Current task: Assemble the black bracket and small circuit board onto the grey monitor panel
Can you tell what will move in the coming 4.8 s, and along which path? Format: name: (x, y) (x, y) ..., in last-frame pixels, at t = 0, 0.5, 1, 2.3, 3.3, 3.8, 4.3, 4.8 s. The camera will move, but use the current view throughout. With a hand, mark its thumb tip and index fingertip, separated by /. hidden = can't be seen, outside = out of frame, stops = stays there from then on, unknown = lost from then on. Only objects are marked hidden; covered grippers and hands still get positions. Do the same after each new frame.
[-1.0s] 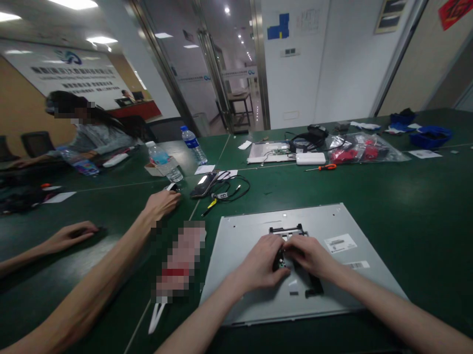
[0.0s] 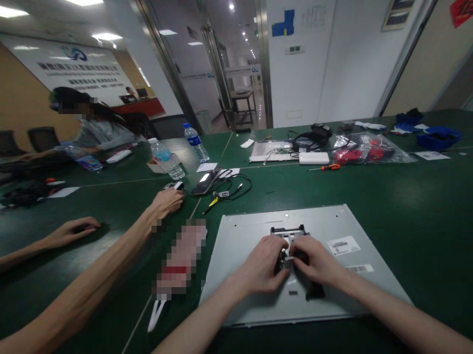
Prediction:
left hand: (287, 273)/(292, 254) (286, 271)/(295, 254) (288, 272)/(293, 257) (291, 274)/(295, 252) (285, 263)/(293, 252) (290, 269)/(292, 256) (291, 272)/(296, 256) (293, 272)/(294, 255)
right hand: (296, 259)/(294, 260) (292, 252)/(291, 253) (294, 254)/(291, 250) (293, 271)/(284, 253) (293, 270)/(286, 252) (298, 265)/(294, 258) (294, 258)/(292, 255) (293, 261)/(289, 254)

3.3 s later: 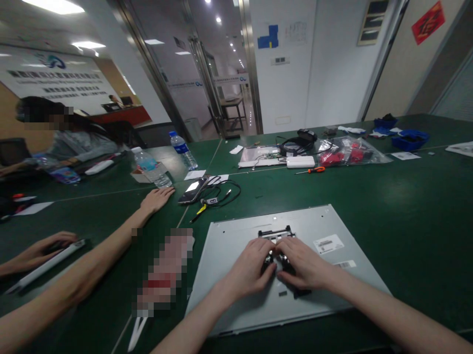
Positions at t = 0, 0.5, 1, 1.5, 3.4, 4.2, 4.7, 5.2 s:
left hand: (273, 267)/(281, 255) (278, 273)/(280, 260) (279, 276)/(283, 260) stops
right hand: (281, 274)/(274, 256) (286, 268)/(282, 262) (282, 262)/(280, 259) (281, 265)/(277, 258) unknown

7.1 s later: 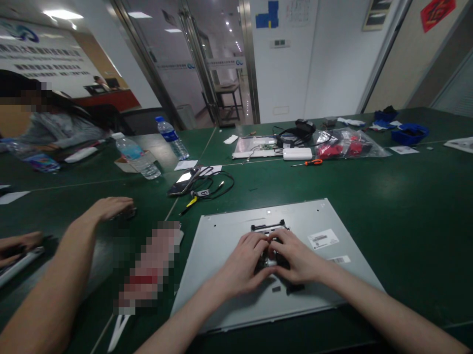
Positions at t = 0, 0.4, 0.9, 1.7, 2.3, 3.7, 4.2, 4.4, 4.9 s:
right hand: (275, 271)/(271, 259) (276, 270)/(273, 257) (278, 270)/(274, 255) (278, 258)/(273, 256) (278, 260)/(270, 256) (278, 269)/(267, 246) (277, 267)/(268, 248) (276, 268)/(267, 246) (276, 276)/(265, 245)

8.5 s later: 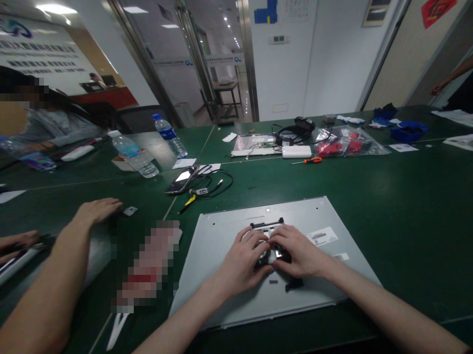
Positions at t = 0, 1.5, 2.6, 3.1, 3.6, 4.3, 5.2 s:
right hand: (275, 264)/(268, 250) (274, 263)/(271, 249) (276, 264)/(270, 250) (275, 266)/(270, 249) (276, 259)/(270, 250) (276, 258)/(269, 250) (275, 250)/(268, 250)

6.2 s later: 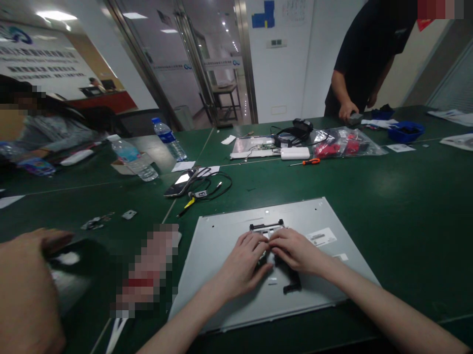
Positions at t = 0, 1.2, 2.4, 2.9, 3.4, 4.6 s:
left hand: (270, 264)/(275, 253) (274, 281)/(276, 252) (271, 264)/(276, 252) (270, 269)/(272, 252) (272, 272)/(272, 249) (273, 275)/(276, 248)
right hand: (274, 250)/(265, 250) (274, 251)/(265, 250) (273, 250)/(266, 250) (274, 250)/(264, 250) (274, 251)/(267, 251) (276, 267)/(267, 243)

